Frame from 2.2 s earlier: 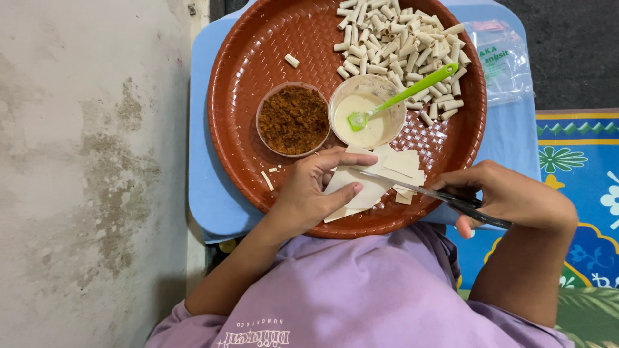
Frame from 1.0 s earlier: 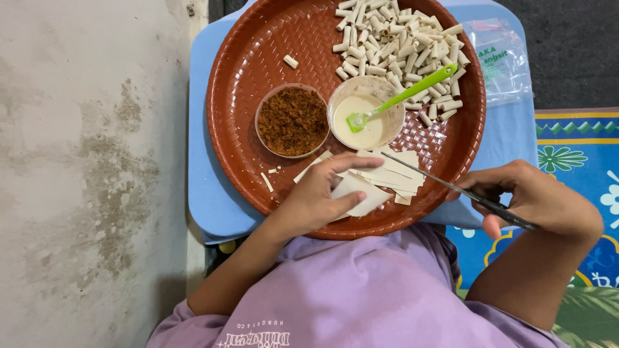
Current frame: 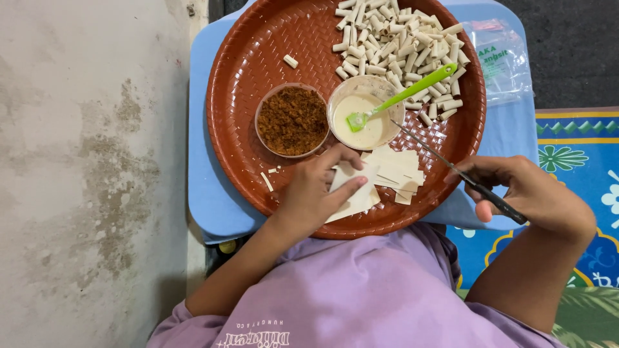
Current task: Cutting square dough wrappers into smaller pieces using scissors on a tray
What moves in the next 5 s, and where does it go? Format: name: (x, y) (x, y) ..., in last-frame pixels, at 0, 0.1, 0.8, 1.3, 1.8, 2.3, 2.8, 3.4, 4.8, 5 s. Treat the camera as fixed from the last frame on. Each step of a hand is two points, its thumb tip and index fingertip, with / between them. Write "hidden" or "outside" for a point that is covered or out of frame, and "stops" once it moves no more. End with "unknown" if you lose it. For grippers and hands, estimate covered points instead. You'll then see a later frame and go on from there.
black-handled scissors: (464, 178) (471, 185) (447, 194) (447, 198) (434, 198) (429, 197) (425, 199) stops
left hand: (362, 182)/(360, 169) (360, 177)/(357, 168) (347, 184)/(351, 160) (346, 180)/(350, 157) (356, 191)/(366, 168) (357, 193)/(368, 169) (360, 197)/(370, 171) (359, 198)/(369, 172) (361, 196)/(371, 172) (364, 198)/(375, 174)
right hand: (470, 218)/(451, 182) (466, 219)/(448, 180) (465, 239)/(439, 203) (475, 252)/(435, 208) (460, 251)/(430, 208) (460, 234)/(426, 211) (463, 263)/(422, 208) (452, 232)/(411, 202) (441, 246)/(422, 204) (438, 245)/(416, 205)

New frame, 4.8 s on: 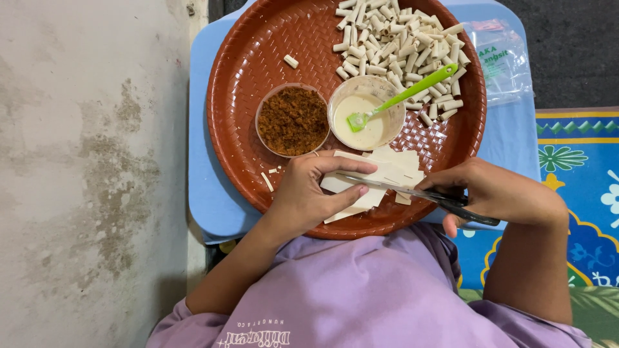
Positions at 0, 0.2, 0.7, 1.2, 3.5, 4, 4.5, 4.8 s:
black-handled scissors: (421, 194) (421, 196) (419, 196) (451, 198) hidden hidden hidden (520, 222)
cream dough wrapper: (355, 179) (360, 182) (362, 182) (369, 193) (386, 198) stops
left hand: (362, 195)/(372, 171) (365, 197)/(375, 172) (368, 199)/(378, 172) (372, 194)/(387, 170) (331, 186)/(338, 174) (332, 193)/(337, 174) (332, 190)/(336, 172) (330, 187)/(335, 173)
right hand: (442, 245)/(422, 203) (438, 243)/(417, 204) (434, 242)/(422, 207) (480, 242)/(446, 210) unknown

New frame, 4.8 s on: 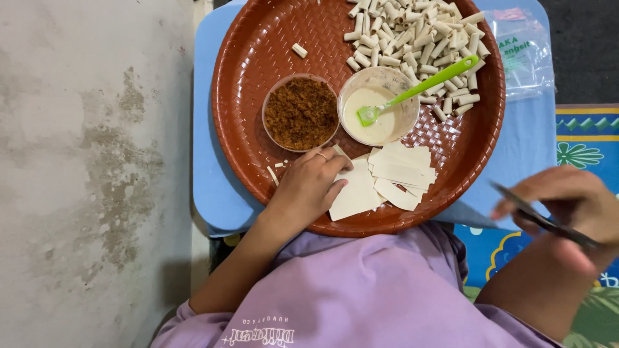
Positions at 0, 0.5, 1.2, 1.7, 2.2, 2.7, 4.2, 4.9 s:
black-handled scissors: (542, 221) (460, 172) (463, 186) (445, 181) (446, 180) (442, 181) (433, 182) (485, 184)
cream dough wrapper: (353, 190) (353, 180) (355, 160) (364, 167) (364, 168) (363, 168) (373, 174) (378, 200)
left hand: (341, 182)/(347, 168) (346, 171)/(348, 167) (345, 168)/(355, 137) (359, 179)/(372, 150) (359, 179)/(373, 150) (359, 178)/(373, 149) (371, 184)/(385, 157) (373, 198)/(402, 173)
right hand: (582, 277)/(509, 221) (469, 210)/(451, 176) (477, 243)/(459, 193) (472, 238)/(447, 190) (470, 237)/(447, 187) (469, 232)/(445, 191) (451, 225)/(436, 191) (497, 233)/(479, 196)

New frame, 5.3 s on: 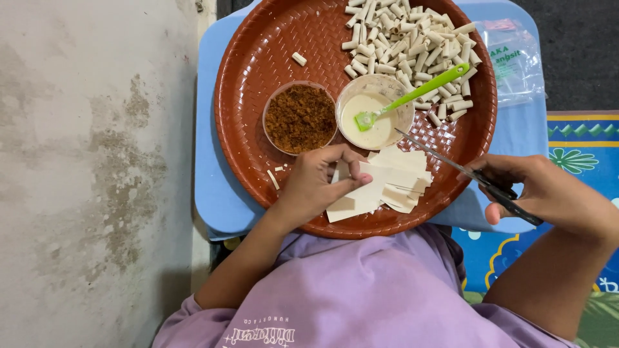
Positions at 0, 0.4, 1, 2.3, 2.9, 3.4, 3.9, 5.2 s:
black-handled scissors: (472, 175) (464, 177) (451, 190) (437, 189) (427, 190) (425, 189) (474, 183) (435, 171)
cream dough wrapper: (360, 182) (347, 160) (354, 163) (365, 177) (369, 178) (370, 179) (373, 191) (388, 189)
left hand: (367, 180)/(354, 177) (349, 173)/(347, 148) (358, 179)/(360, 159) (368, 191)/(375, 168) (373, 194)/(379, 172) (373, 193)/(381, 171) (371, 193)/(388, 177) (337, 199)/(339, 172)
right hand: (476, 223)/(466, 179) (470, 228)/(464, 186) (477, 242)/(450, 200) (460, 242)/(440, 199) (448, 240)/(432, 199) (446, 232)/(432, 202) (485, 227)/(467, 194) (448, 210)/(432, 181)

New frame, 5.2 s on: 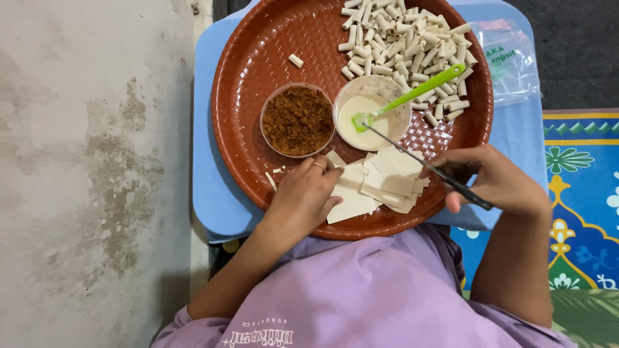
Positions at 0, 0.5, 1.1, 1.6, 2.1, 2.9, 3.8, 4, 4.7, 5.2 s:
black-handled scissors: (433, 169) (423, 149) (430, 146) (438, 133) (456, 163) (436, 180) (432, 181) (428, 182) (431, 186) (457, 181)
cream dough wrapper: (348, 193) (348, 193) (352, 191) (354, 160) (341, 159) (354, 166) (354, 167) (353, 168) (354, 178) (362, 188)
left hand: (336, 198)/(337, 171) (348, 221)/(347, 177) (346, 207)/(352, 196) (318, 151)/(322, 136) (338, 170)/(338, 146) (355, 178)/(362, 149) (355, 180)/(362, 152) (357, 181)/(363, 153) (359, 187)/(366, 151) (367, 193)/(374, 164)
right hand: (446, 208)/(430, 179) (428, 193)/(414, 159) (435, 186)/(418, 154) (451, 188)/(418, 142) (459, 219)/(447, 162) (468, 230)/(438, 189) (461, 216)/(430, 189) (452, 227)/(430, 192) (449, 231)/(438, 195) (469, 222)/(453, 190)

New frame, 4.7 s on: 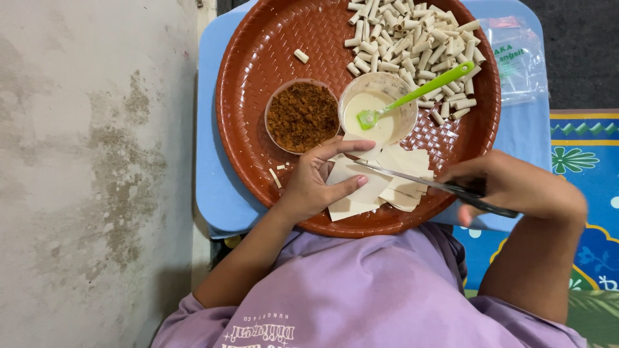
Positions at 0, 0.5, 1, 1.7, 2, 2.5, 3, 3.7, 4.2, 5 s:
black-handled scissors: (435, 185) (462, 180) (457, 165) (448, 183) (436, 185) (435, 184) (434, 184) (423, 184) (421, 184) (458, 149)
cream dough wrapper: (359, 176) (366, 186) (351, 165) (351, 160) (357, 166) (355, 166) (357, 167) (362, 173) (364, 176) (380, 195)
left hand: (364, 185)/(371, 149) (371, 191)/(379, 162) (365, 175)/(363, 156) (359, 175)/(360, 152) (363, 181)/(367, 158) (361, 181)/(365, 157) (363, 180)/(367, 158) (369, 186)/(374, 162) (369, 189)/(374, 161) (375, 200)/(401, 170)
right hand: (453, 231)/(441, 194) (473, 222)/(457, 189) (461, 205)/(450, 171) (474, 233)/(450, 194) (458, 237)/(439, 192) (456, 235)/(438, 192) (456, 234)/(439, 195) (444, 230)/(424, 189) (435, 226)/(425, 194) (490, 190)/(445, 170)

